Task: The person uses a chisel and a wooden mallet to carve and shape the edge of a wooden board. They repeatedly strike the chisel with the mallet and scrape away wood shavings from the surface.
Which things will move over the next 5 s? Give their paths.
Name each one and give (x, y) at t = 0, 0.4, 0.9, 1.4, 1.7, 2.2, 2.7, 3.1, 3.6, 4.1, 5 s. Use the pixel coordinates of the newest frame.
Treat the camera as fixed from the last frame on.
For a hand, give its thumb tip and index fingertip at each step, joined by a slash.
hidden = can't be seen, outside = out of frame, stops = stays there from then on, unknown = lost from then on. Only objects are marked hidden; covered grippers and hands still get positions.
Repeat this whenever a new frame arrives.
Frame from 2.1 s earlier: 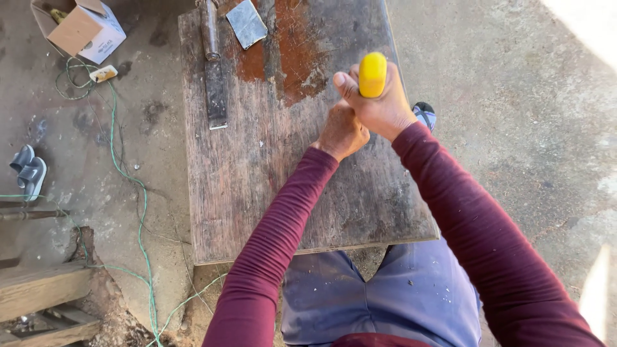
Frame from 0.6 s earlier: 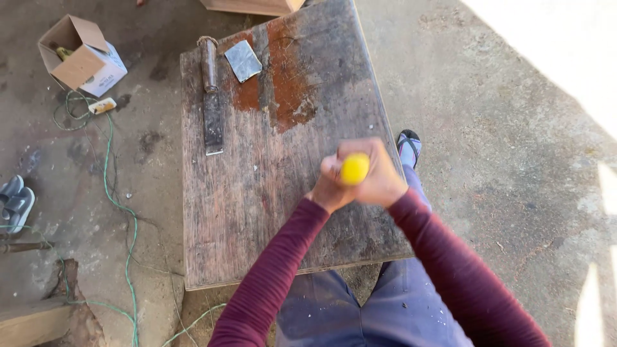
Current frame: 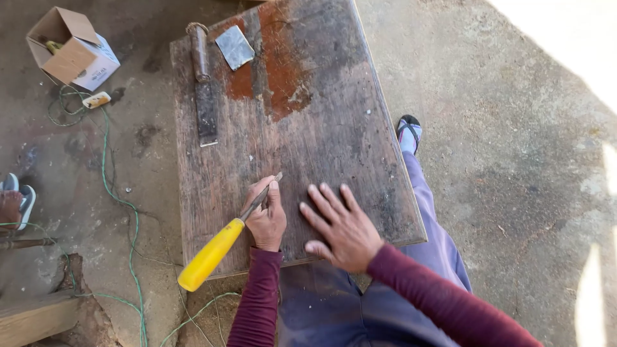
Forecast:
yellow-handled narrow chisel: (229, 233) (243, 227) (319, 110) (348, 111) (364, 119) (362, 95) (366, 138) (370, 52) (366, 84) (389, 206) (427, 208)
left hand: (273, 184)/(271, 178) (286, 181)/(283, 173) (351, 122)/(348, 123) (351, 135)/(353, 115) (351, 146)/(351, 143) (355, 131)/(354, 125) (362, 156)/(363, 145) (360, 93)/(359, 86) (359, 118)/(364, 110) (385, 199)/(377, 190) (203, 235)/(193, 232)
right hand: (305, 246)/(303, 202) (409, 146)/(426, 127) (464, 171)/(459, 157) (319, 122)/(332, 121) (326, 120)/(354, 132) (323, 97)/(350, 110) (323, 146)/(345, 149) (328, 55)/(346, 68) (324, 88)/(342, 98) (342, 207)/(365, 210) (405, 200)/(421, 193)

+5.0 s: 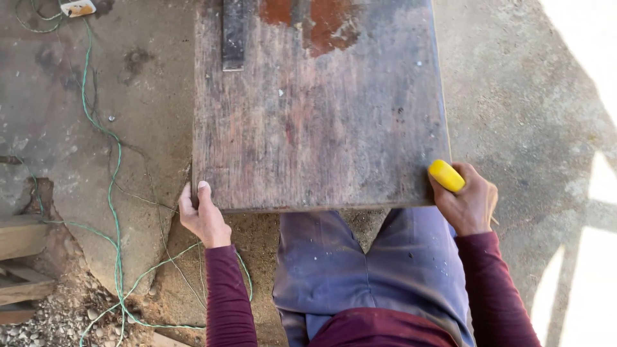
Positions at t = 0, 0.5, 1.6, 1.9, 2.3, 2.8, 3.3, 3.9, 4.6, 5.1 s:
yellow-handled narrow chisel: (451, 180) (474, 188) (455, 185) (499, 212) (523, 229) (560, 255) (382, 96) (363, 132) (422, 245) (393, 237)
left hand: (201, 184)/(189, 179) (199, 186)/(189, 186) (207, 161)/(183, 154) (350, 133)/(319, 100) (469, 254)/(483, 237) (429, 245)/(420, 206) (382, 160)/(379, 145) (361, 144)/(357, 142) (354, 207)/(351, 202) (251, 46)/(270, 23)
right hand: (431, 170)/(446, 165) (447, 166)/(450, 176) (440, 168)/(441, 178) (476, 201)/(486, 201) (535, 255)/(537, 255) (519, 232)/(520, 228) (361, 117)/(357, 119) (334, 145)/(351, 147) (439, 233)/(413, 222) unknown

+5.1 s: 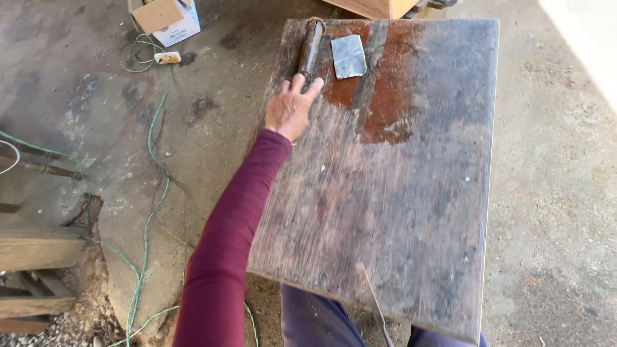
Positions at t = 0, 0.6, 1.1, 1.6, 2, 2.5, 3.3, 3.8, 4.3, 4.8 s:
yellow-handled narrow chisel: (411, 340) (386, 314) (367, 314) (364, 329) (364, 332) (365, 322) (364, 319) (369, 312) stops
wide dark metal chisel: (308, 67) (279, 97) (293, 345) outside outside outside outside outside outside outside
left hand: (298, 102)/(321, 84) (271, 85)/(273, 86) (303, 322)/(278, 265) outside/(331, 315) outside/(335, 310) outside/(335, 298) (348, 341)/(336, 291) (352, 329)/(340, 280) (346, 343)/(331, 292) outside/(332, 303)

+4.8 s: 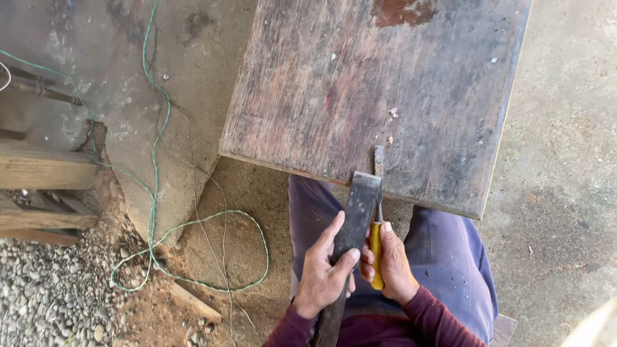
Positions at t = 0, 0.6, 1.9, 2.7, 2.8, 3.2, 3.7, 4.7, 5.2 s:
wide dark metal chisel: (347, 251) (348, 244) (350, 246) (347, 250) (348, 252) (348, 233) (346, 256) (343, 261) (342, 251)
left hand: (355, 249)/(341, 208) (358, 237)/(346, 196) (358, 237)/(345, 196) (357, 245)/(341, 205) (357, 247)/(341, 206) (357, 230)/(344, 190) (357, 245)/(344, 204) (351, 256)/(336, 215) (350, 240)/(335, 201)
right hand: (389, 223)/(368, 234) (389, 221)/(369, 235) (377, 223)/(368, 207) (368, 228)/(368, 206) (368, 228)/(369, 204) (370, 227)/(372, 200) (370, 231)/(373, 204) (365, 231)/(366, 207) (367, 230)/(368, 202)

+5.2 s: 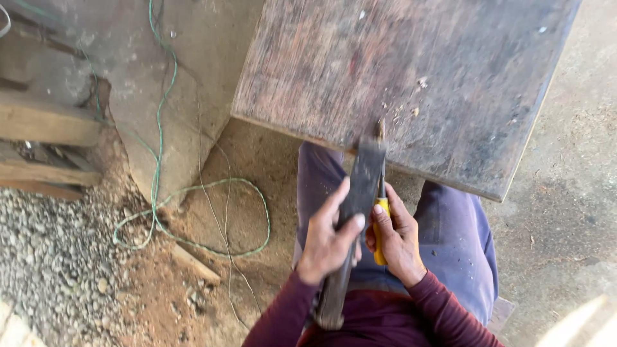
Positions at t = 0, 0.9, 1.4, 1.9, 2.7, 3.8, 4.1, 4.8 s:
yellow-handled narrow chisel: (382, 200) (385, 203) (385, 203) (388, 202) (387, 209) (407, 202) (413, 197) (415, 199)
wide dark metal chisel: (351, 229) (356, 232) (359, 224) (357, 227) (356, 235) (339, 226) (336, 230) (324, 224)
left hand: (360, 219)/(347, 179) (366, 228)/(353, 186) (367, 218)/(355, 178) (365, 220)/(353, 179) (365, 226)/(353, 184) (354, 231)/(335, 184) (351, 236)/(332, 191) (340, 234)/(330, 186)
right hand: (377, 210)/(379, 182) (376, 212)/(384, 184) (376, 212)/(384, 184) (389, 212)/(385, 186) (395, 210)/(379, 194) (411, 212)/(400, 210) (416, 208)/(418, 229) (417, 208)/(427, 219)

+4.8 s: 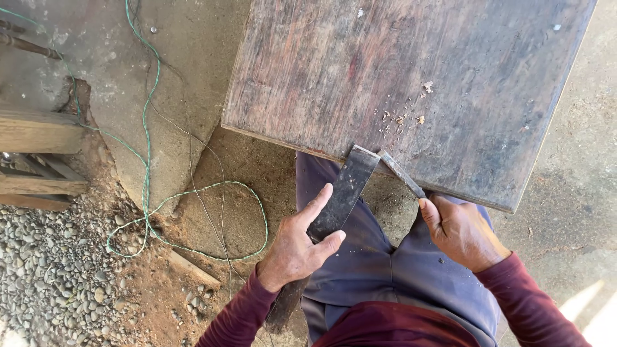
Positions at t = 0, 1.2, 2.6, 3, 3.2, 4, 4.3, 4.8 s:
yellow-handled narrow chisel: (419, 194) (424, 198) (423, 202) (417, 203) (417, 204) (401, 207) (401, 203) (455, 224)
wide dark metal chisel: (324, 227) (329, 244) (337, 221) (333, 244) (342, 244) (363, 241) (366, 225) (295, 78)
left hand: (341, 238)/(329, 185) (343, 259)/(336, 202) (353, 233)/(337, 178) (348, 252)/(324, 202) (358, 255)/(337, 203) (379, 248)/(356, 197) (379, 231)/(360, 180) (317, 90)/(289, 24)
right hand: (421, 204)/(431, 215) (425, 208)/(432, 211) (423, 210)/(434, 211) (417, 218)/(422, 201) (412, 220)/(420, 202) (392, 232)/(403, 201) (390, 229)/(400, 199) (441, 229)/(447, 208)

